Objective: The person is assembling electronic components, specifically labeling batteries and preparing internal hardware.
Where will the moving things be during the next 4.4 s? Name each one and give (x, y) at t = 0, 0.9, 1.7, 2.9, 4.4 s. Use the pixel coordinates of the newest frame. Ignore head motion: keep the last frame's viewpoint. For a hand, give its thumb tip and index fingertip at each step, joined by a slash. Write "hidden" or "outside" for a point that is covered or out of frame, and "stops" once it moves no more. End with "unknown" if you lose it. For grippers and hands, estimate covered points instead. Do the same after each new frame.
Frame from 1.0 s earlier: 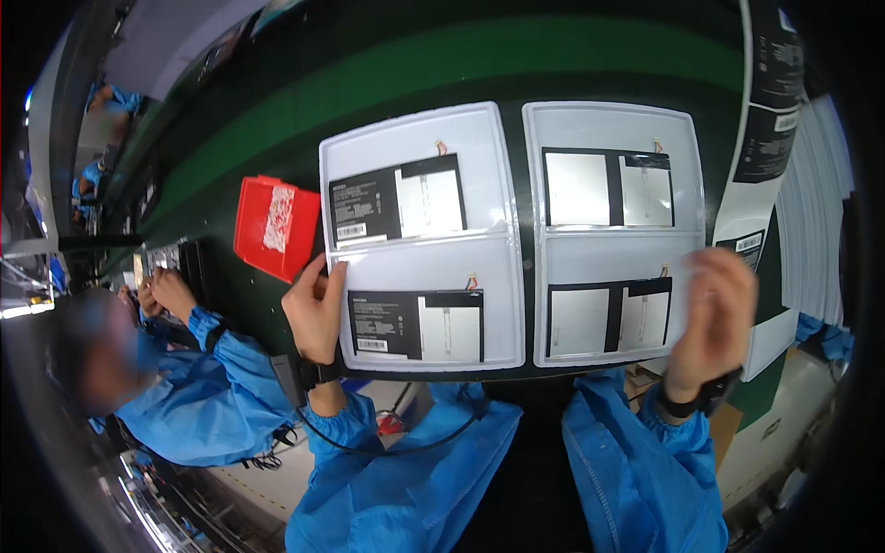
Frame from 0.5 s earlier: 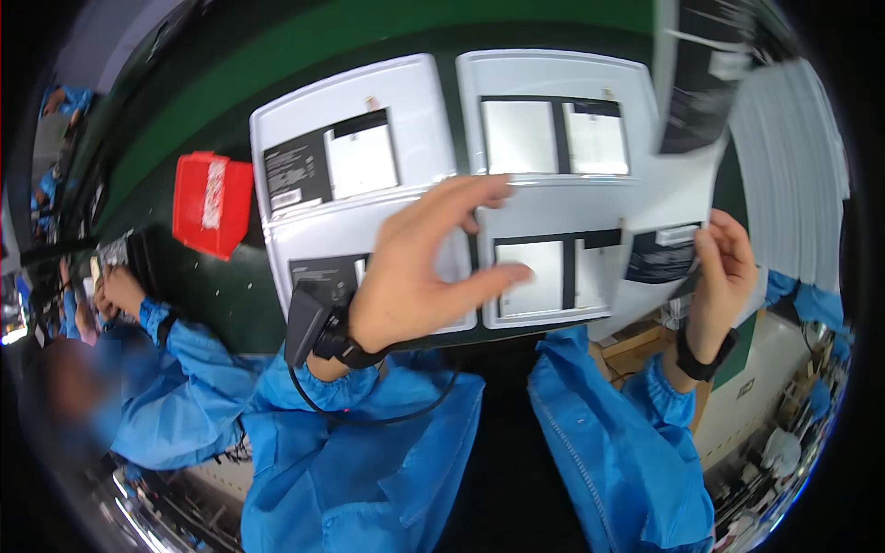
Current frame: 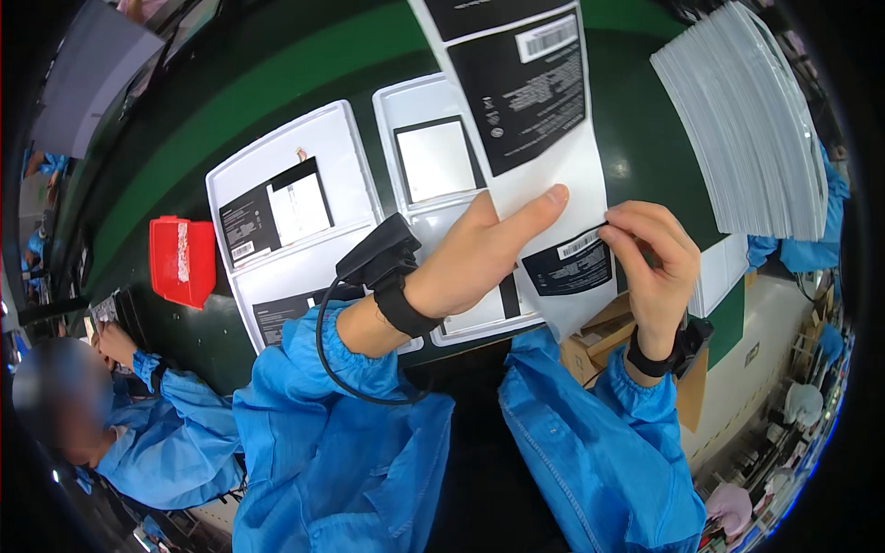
long strip of label backing paper: (550, 180) (595, 76) (595, 76) (595, 76) (577, 152)
black barcode label: (568, 263) (581, 203) (447, 154) stops
black barcode label: (523, 88) (551, 41) (551, 41) (551, 41) (588, 264)
left hand: (558, 191)/(573, 179) (547, 324)/(525, 156) (394, 169)/(399, 147) (392, 193)/(419, 168) (570, 176)/(607, 184)
right hand: (607, 233)/(610, 215) (648, 230)/(648, 224) (484, 139)/(487, 146) (509, 171)/(517, 162) (633, 240)/(644, 230)

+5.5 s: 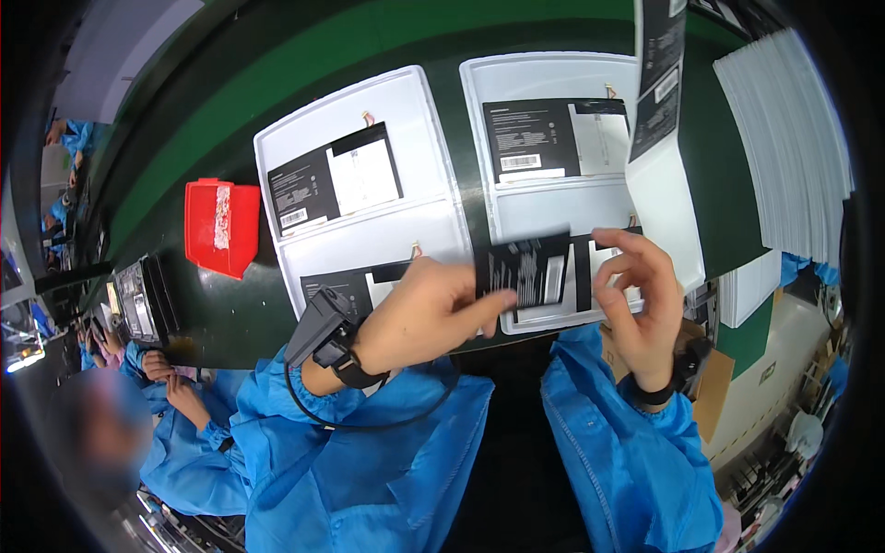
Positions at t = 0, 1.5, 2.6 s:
black barcode label: (526, 271) (545, 275) (543, 287)
left hand: (513, 302)/(499, 314) (505, 314)/(510, 292) (487, 235)/(466, 242)
right hand: (595, 291)/(605, 251) (581, 279)/(583, 275) (687, 218)/(689, 207)

